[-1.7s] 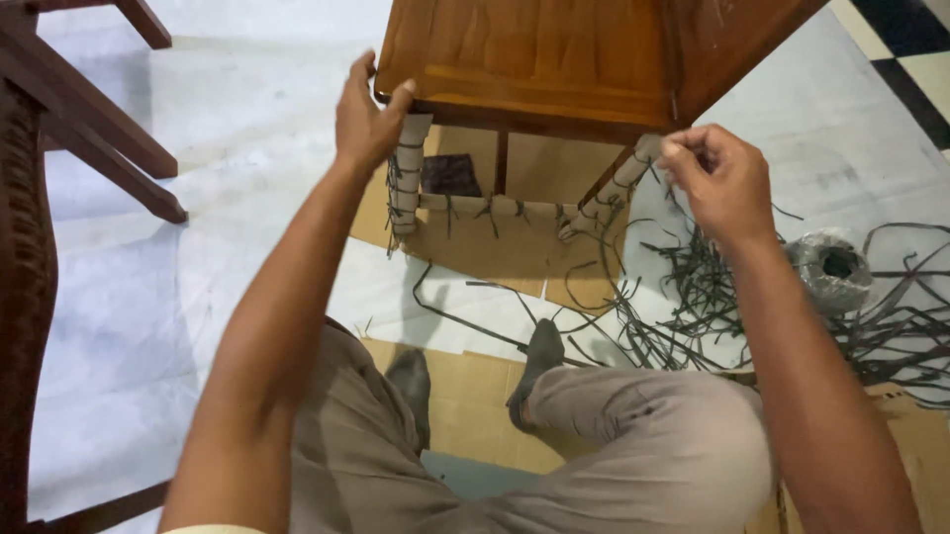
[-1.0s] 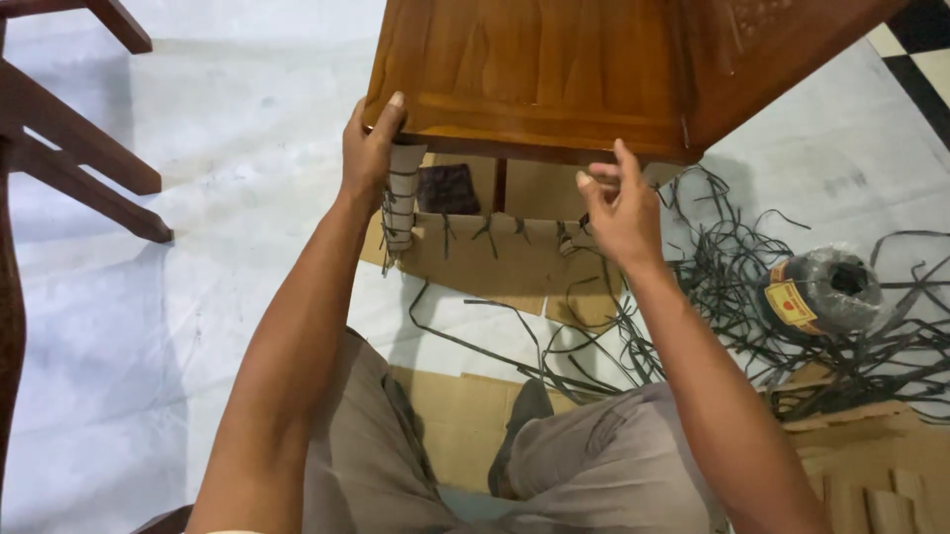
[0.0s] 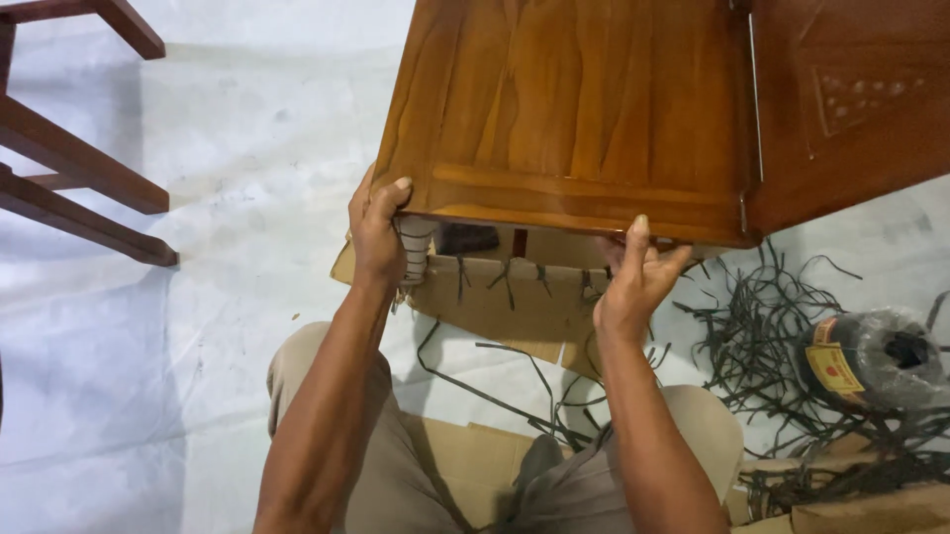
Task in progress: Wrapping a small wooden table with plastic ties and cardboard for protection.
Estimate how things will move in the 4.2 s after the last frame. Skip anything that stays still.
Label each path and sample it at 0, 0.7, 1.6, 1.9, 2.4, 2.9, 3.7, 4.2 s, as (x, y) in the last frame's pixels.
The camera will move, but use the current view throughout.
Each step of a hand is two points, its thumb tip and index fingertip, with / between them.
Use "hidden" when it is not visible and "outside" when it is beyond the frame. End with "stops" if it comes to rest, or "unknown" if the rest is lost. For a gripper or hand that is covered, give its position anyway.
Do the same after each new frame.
varnished wooden chair with wrapped legs: (572, 126) (565, 137) (555, 176) (548, 188) stops
bunch of loose black plastic ties: (542, 400) (542, 400) (542, 400) (542, 400) (542, 400) (595, 426) (615, 460) (601, 449)
left hand: (401, 186)/(406, 152) (388, 190)/(393, 162) (368, 186)/(376, 182) (387, 232)/(366, 196) (553, 378)/(541, 335) (569, 445)/(561, 396) (601, 463)/(607, 451) (576, 377)/(579, 362)
right hand: (642, 226)/(680, 209) (636, 235)/(657, 216) (686, 314)/(676, 302) (635, 356)/(646, 350) (558, 381)/(576, 347) (653, 393)/(683, 399) (627, 361)/(642, 340) (633, 402)/(652, 388)

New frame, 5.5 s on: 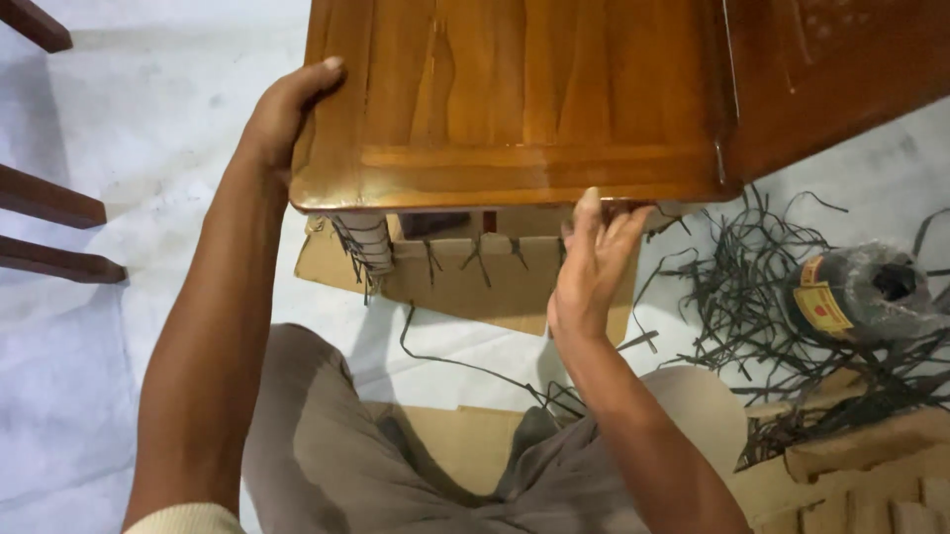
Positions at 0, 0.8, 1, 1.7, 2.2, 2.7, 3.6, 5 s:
varnished wooden chair with wrapped legs: (520, 104) (528, 86) (542, 60) (540, 57) (549, 91) (563, 66) (554, 66) (531, 89)
worn cardboard mat with printed marks: (468, 274) (468, 274) (480, 188) (484, 167) (419, 219) (445, 220) (463, 229) (524, 267)
right hand: (593, 204)/(646, 200) (576, 131)/(660, 135) (607, 71)/(681, 79) (666, 37)/(703, 7) (707, 64)/(706, 34) (721, 115)/(756, 94) (700, 211)/(721, 180) (797, 160)/(788, 136)

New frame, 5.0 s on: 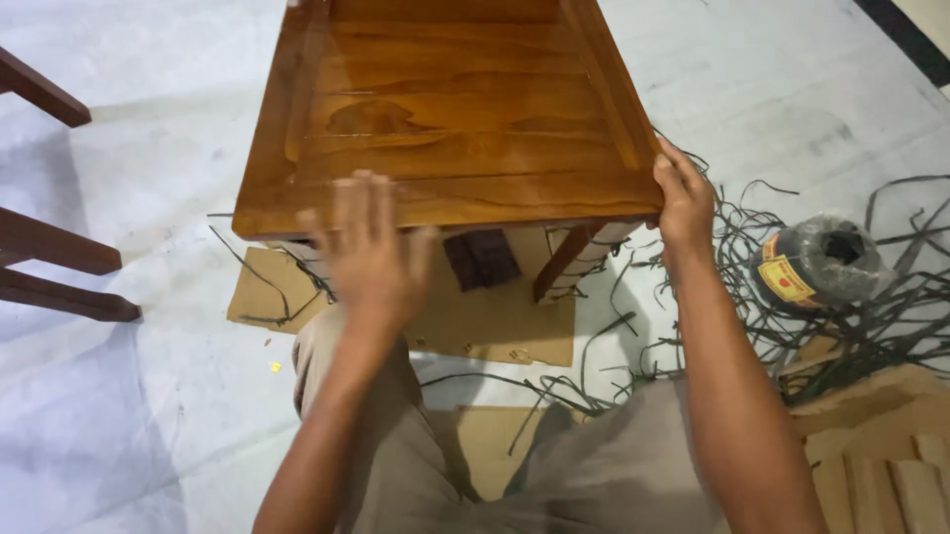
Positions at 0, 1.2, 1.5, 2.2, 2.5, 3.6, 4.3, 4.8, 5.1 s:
varnished wooden chair with wrapped legs: (453, 126) (473, 189) stops
bunch of loose black plastic ties: (564, 390) (564, 390) (564, 390) (556, 422) (556, 423) (570, 427) (579, 434) (587, 437) (595, 437)
narrow flat cardboard strip: hidden (788, 496) (788, 496) (788, 496) (788, 496) (728, 459) (742, 457) (767, 455) (767, 455)
left hand: (424, 232)/(376, 176) (615, 398)/(617, 391) (608, 407)/(609, 400) (589, 441)/(593, 433) (577, 444)/(580, 434) (568, 447)/(575, 434) (572, 446)/(586, 434) stops
right hand: (659, 160)/(655, 142) (680, 314)/(674, 305) (671, 386)/(682, 376) (657, 448)/(665, 442) (628, 453)/(637, 448) (625, 472)/(634, 471) (634, 470)/(649, 458) (697, 526)/(707, 528) outside

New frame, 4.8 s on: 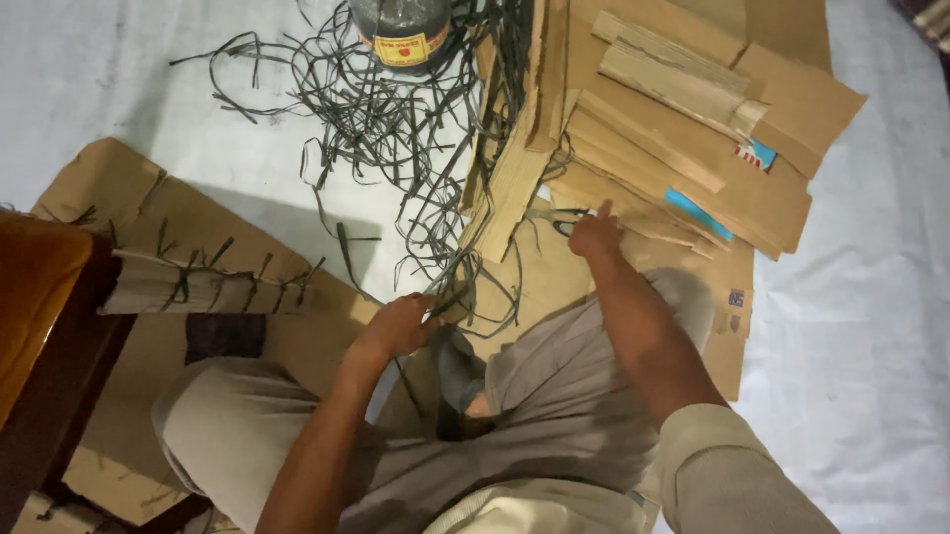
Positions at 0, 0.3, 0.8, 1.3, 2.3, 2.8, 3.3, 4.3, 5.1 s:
large creased cardboard sheet: (683, 215) (683, 215) (688, 203) (672, 202) (600, 396) (597, 368) (528, 265) outside outside
bunch of loose black plastic ties: (463, 285) (464, 280) (465, 280) (470, 276) (419, 296) stops
left hand: (440, 323)/(437, 302) (441, 322)/(437, 299) (441, 321)/(438, 299) (455, 316)/(454, 290) (474, 292)/(495, 296) (475, 325)/(484, 295) (426, 307)/(427, 263) outside outside
right hand: (576, 235)/(584, 225) (590, 229)/(602, 213) (620, 191)/(621, 192) (639, 188)/(637, 179) (665, 434)/(648, 431) outside/(528, 506) (536, 465)/(519, 445) (379, 409)/(369, 355) (113, 213)/(81, 166)

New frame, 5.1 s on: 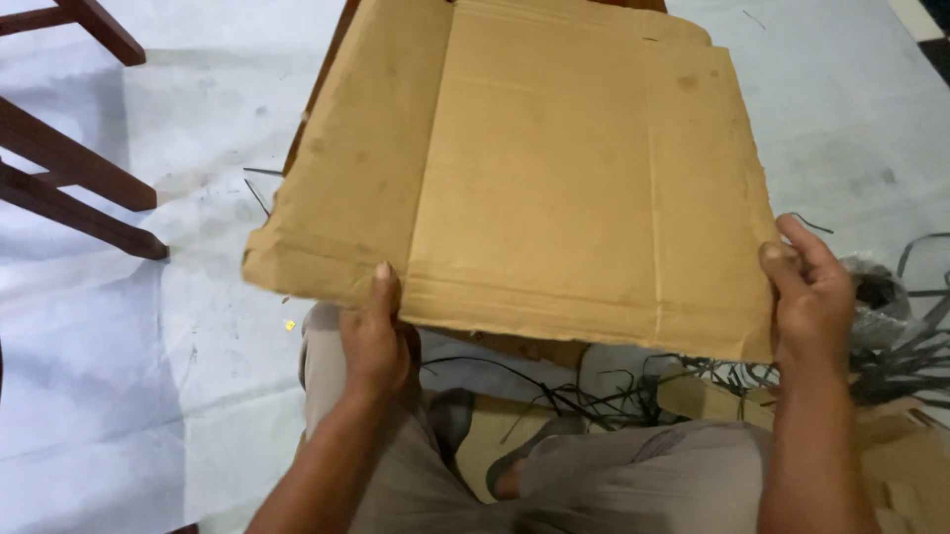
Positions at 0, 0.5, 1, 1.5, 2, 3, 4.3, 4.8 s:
large creased cardboard sheet: (527, 178) (505, 121) (513, 109) (513, 114) (511, 133) (484, 156) stops
left hand: (390, 271)/(397, 259) (312, 205)/(321, 194) (310, 164)/(336, 178) (512, 279)/(516, 245) (502, 202)/(540, 164) (640, 359)/(652, 348) (671, 370)/(678, 359) (681, 339)/(661, 343)
right hand: (765, 249)/(780, 221) (730, 183)/(748, 155) (728, 170)/(736, 153) (609, 242)/(618, 187) (618, 237)/(619, 192) (729, 295)/(759, 263) (703, 377)/(717, 353) (741, 389)/(743, 392)

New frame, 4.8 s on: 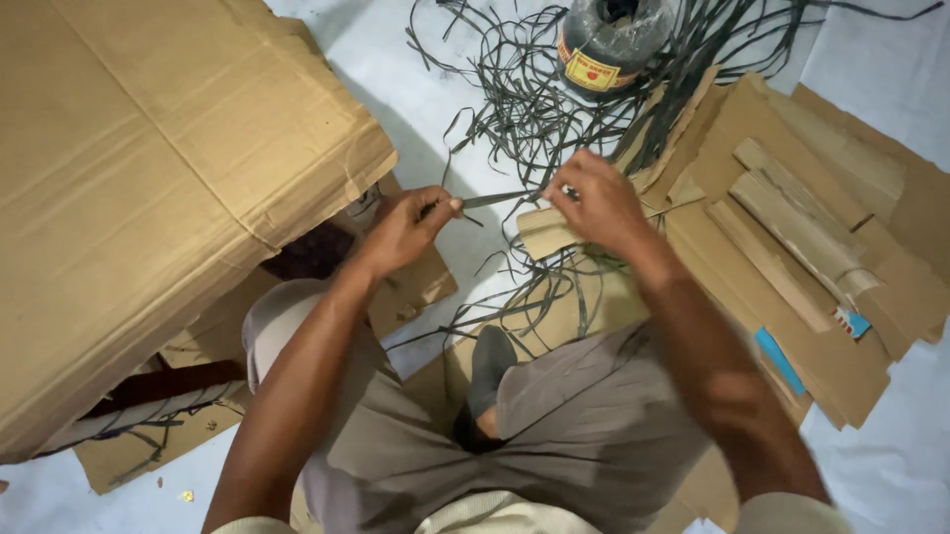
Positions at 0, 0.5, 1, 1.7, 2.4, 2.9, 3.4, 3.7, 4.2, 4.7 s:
long black plastic tie: (502, 197) (498, 170) (449, 205) (173, 409) (241, 347) (107, 386) hidden hidden hidden outside
left hand: (456, 204)/(453, 217) (400, 215)/(411, 237) (339, 274)/(345, 274) outside (144, 361)/(154, 360) (8, 439)/(24, 432) (62, 336)/(59, 325) (36, 341)/(39, 313) outside/(0, 310) outside
right hand: (549, 191)/(554, 190) (678, 93)/(681, 93) (568, 136)/(567, 133) (303, 383)/(297, 363) (296, 309)/(312, 298) (245, 236)/(259, 216) (158, 279)/(173, 283) (165, 290)/(199, 294) (175, 270)/(180, 249) (211, 265)/(206, 231)

